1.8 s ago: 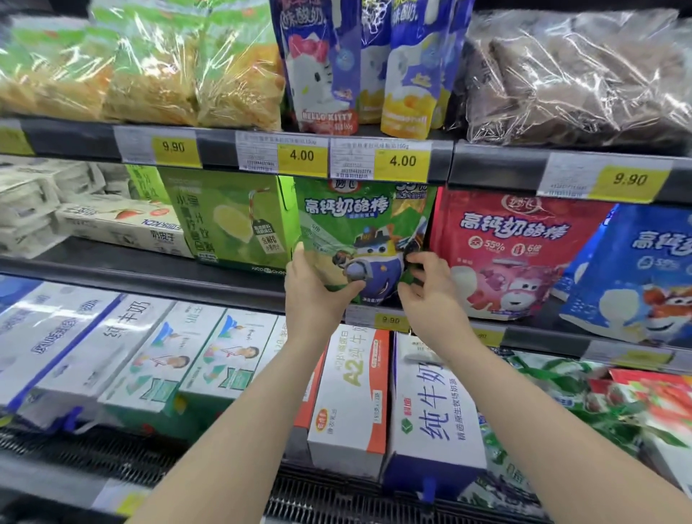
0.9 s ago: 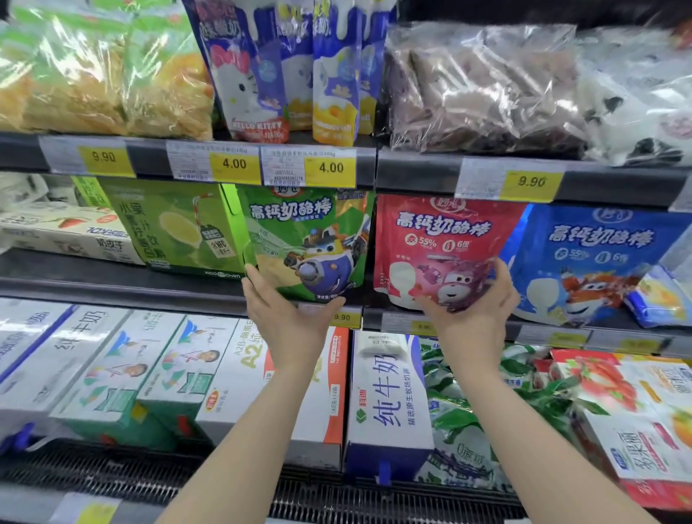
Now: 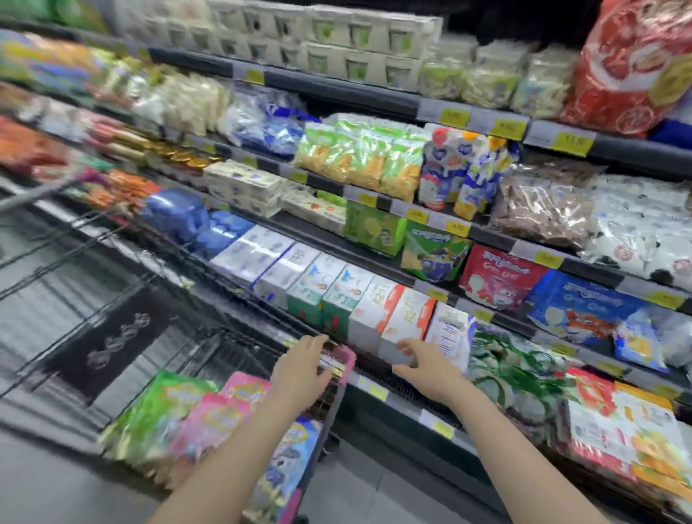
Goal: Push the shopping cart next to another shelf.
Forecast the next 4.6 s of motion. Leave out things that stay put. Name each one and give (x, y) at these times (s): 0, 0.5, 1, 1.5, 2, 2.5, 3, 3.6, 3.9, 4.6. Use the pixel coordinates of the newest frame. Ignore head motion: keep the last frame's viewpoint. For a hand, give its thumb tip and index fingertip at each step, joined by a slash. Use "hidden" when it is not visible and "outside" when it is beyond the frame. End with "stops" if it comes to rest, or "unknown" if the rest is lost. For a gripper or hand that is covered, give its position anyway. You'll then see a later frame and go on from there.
black wire shopping cart with pink corners: (162, 362) (162, 362) (206, 355) (263, 431) outside outside outside outside hidden hidden
left hand: (330, 361)/(326, 329) (198, 409)/(171, 386) (263, 483)/(202, 503) outside outside outside outside unknown
right hand: (391, 363)/(393, 340) (313, 344)/(305, 315) (329, 372)/(314, 325) (379, 443)/(362, 383) outside/(490, 459) outside outside outside outside outside

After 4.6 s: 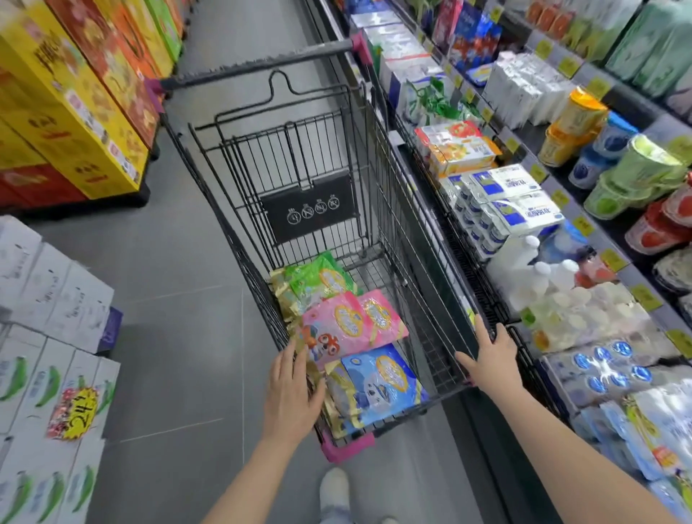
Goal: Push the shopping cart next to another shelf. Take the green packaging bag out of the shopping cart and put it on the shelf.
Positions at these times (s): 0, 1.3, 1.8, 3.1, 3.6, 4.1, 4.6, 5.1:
black wire shopping cart with pink corners: (330, 265) (383, 267) stops
green koala cheese stick pouch: (314, 285) (314, 285) (314, 285) (365, 276) (391, 275) (413, 311) (415, 314) (459, 300)
green koala cheese stick pouch: hidden hidden hidden hidden (337, 285) (352, 295) (355, 297) (387, 234)
left hand: (323, 374)/(305, 349) (406, 246)/(436, 207) (443, 248)/(479, 215) (373, 269)/(373, 268) (395, 261)/(396, 264) (361, 283)/(361, 270) (361, 290)/(364, 286) (397, 234)/(407, 229)
right hand: (456, 348)/(480, 312) (442, 313)/(469, 283) (497, 321)/(521, 292) (379, 300)/(407, 302) (394, 291)/(400, 293) (413, 328)/(419, 328) (406, 332)/(414, 330) (452, 330)/(471, 329)

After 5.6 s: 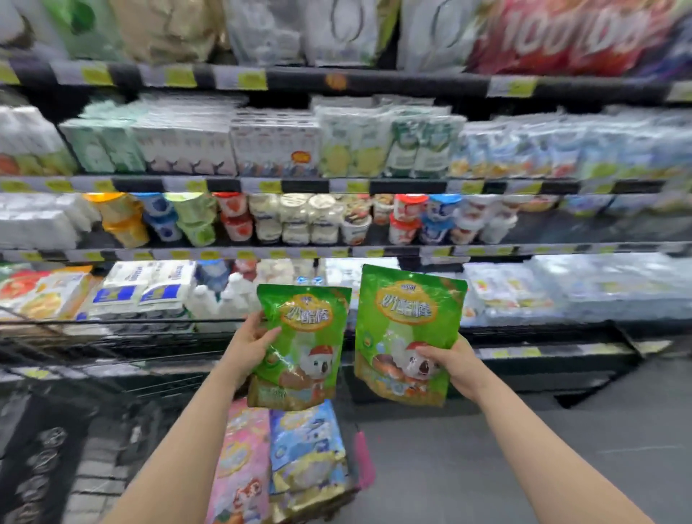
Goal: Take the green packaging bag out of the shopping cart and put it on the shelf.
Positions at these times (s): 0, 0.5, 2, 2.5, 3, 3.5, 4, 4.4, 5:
green koala cheese stick pouch: (408, 335) (594, 289) (563, 225) (574, 227) (546, 216) (536, 211) (564, 210) stops
green koala cheese stick pouch: (299, 346) (494, 293) (525, 262) (533, 259) (528, 257) (529, 261) (550, 255) (565, 255) (567, 213)
left hand: (279, 330)/(278, 315) (451, 280)/(432, 266) (478, 244)/(482, 235) (485, 240)/(491, 233) (483, 239)/(490, 230) (487, 243)/(493, 235) (526, 240)/(525, 229) (535, 235)/(542, 240) (517, 235)/(521, 222)
right hand: (414, 352)/(413, 331) (584, 306)/(579, 290) (554, 222)/(559, 213) (572, 218)/(578, 213) (544, 214)/(550, 205) (522, 224)/(540, 204) (542, 261)/(543, 240) (566, 263)/(562, 241) (570, 225)/(582, 217)

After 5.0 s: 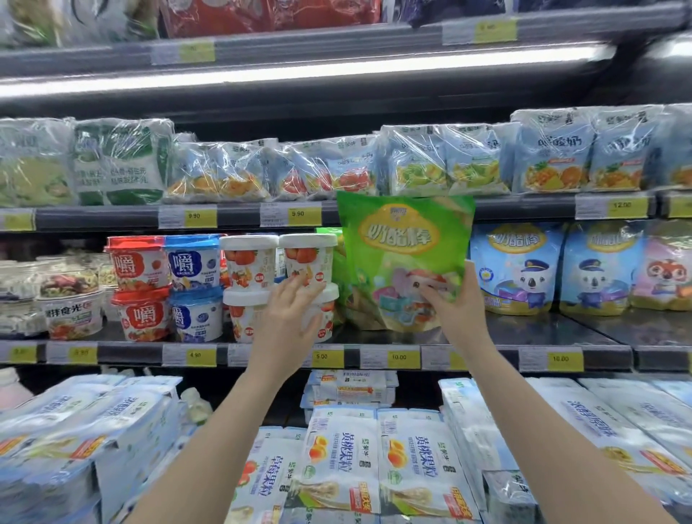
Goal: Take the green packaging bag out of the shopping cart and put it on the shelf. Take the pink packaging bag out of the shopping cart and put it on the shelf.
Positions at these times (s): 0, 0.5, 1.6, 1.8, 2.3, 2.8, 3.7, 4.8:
green koala cheese stick pouch: (404, 263) (394, 283) (400, 284) stops
left hand: (319, 312)/(320, 283) (324, 330)/(325, 295) outside outside unknown
right hand: (422, 287)/(439, 269) (408, 300)/(427, 273) (146, 225)/(170, 232) outside unknown

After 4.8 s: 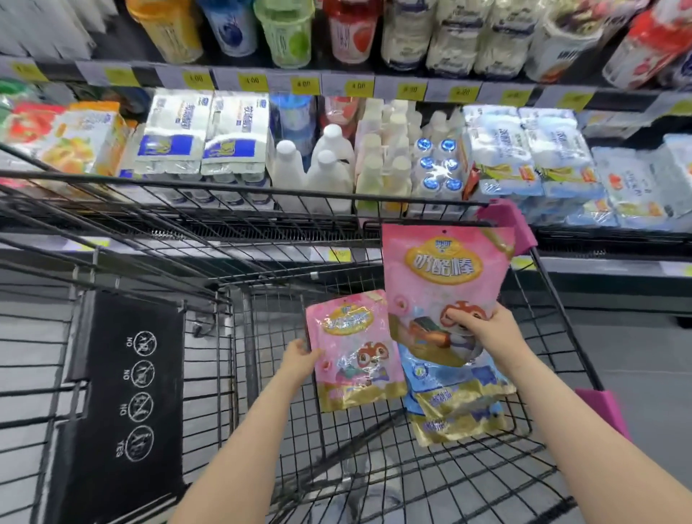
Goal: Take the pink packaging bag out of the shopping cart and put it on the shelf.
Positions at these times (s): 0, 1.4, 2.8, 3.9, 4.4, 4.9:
pink squirrel cheese stick pouch: (443, 294) outside outside outside outside outside
pink squirrel cheese stick pouch: (355, 349) outside outside outside outside outside
left hand: (327, 347)/(304, 341) outside outside outside outside outside
right hand: (447, 315)/(453, 306) outside outside outside outside outside

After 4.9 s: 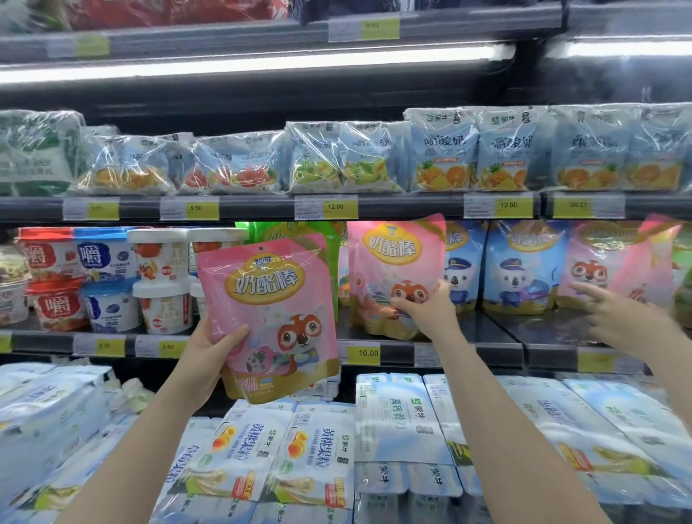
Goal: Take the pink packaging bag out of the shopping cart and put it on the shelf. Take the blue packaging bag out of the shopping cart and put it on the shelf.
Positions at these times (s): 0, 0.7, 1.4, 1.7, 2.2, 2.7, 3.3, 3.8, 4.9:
pink squirrel cheese stick pouch: (396, 277) (384, 274) (368, 297) (359, 310) (359, 310) hidden hidden hidden hidden
pink squirrel cheese stick pouch: (270, 318) (264, 322) (364, 302) (398, 252) (428, 279) (384, 278) (386, 262) (386, 262) hidden
left hand: (249, 325)/(242, 298) (242, 327)/(234, 301) (342, 316)/(329, 287) (332, 308)/(318, 284) (347, 321)/(341, 283) (333, 328)/(333, 288) (302, 303)/(300, 280) outside unknown
right hand: (388, 297)/(431, 281) (378, 311)/(409, 258) (376, 352)/(399, 308) (408, 293)/(439, 268) (426, 307)/(450, 281) (391, 304)/(406, 279) (334, 311)/(335, 295) (64, 168)/(89, 195) unknown

